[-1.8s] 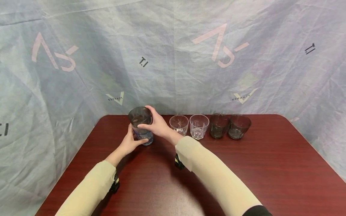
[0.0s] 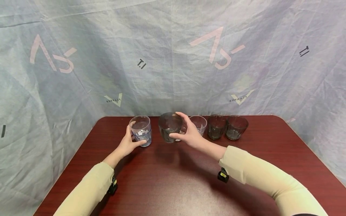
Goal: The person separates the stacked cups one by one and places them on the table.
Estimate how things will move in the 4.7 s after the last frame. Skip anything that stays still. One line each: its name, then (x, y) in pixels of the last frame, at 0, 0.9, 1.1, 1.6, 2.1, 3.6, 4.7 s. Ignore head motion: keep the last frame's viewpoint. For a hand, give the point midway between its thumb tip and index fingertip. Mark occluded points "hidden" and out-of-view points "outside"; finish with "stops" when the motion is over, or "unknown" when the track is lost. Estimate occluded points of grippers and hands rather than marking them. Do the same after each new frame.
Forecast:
dark gray cup: (170, 127) (178, 145) stops
right hand: (174, 124) (180, 142) (180, 144) (181, 142) (171, 121) (143, 123) (142, 124)

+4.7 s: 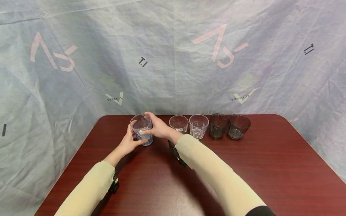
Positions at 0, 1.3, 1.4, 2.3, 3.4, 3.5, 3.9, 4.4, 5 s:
clear cup: (142, 126) (163, 111) (166, 110) (202, 123) (203, 144) stops
blue translucent cup: (144, 136) (144, 136) (144, 136) (144, 136) (144, 136) (144, 136) (144, 134) (142, 133) (152, 122)
left hand: (141, 130) (142, 131) (142, 131) (142, 132) (142, 132) (142, 132) (142, 132) (140, 131) (149, 120)
right hand: (143, 123) (165, 104) (169, 104) (205, 119) (206, 141) (205, 141) (205, 141) (205, 141) (208, 139)

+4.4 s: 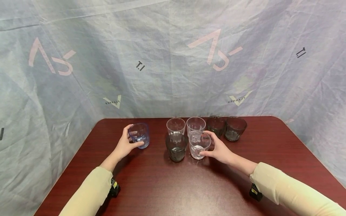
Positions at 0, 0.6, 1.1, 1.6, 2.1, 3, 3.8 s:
blue translucent cup: (139, 136) (148, 124) (173, 120) (199, 122) (219, 128) (225, 136) (225, 142)
left hand: (137, 133) (146, 123) (172, 118) (198, 119) (219, 126) (226, 134) (225, 140)
right hand: (202, 143) (205, 141) (218, 138) (239, 137) (256, 137) (251, 141) (246, 148)

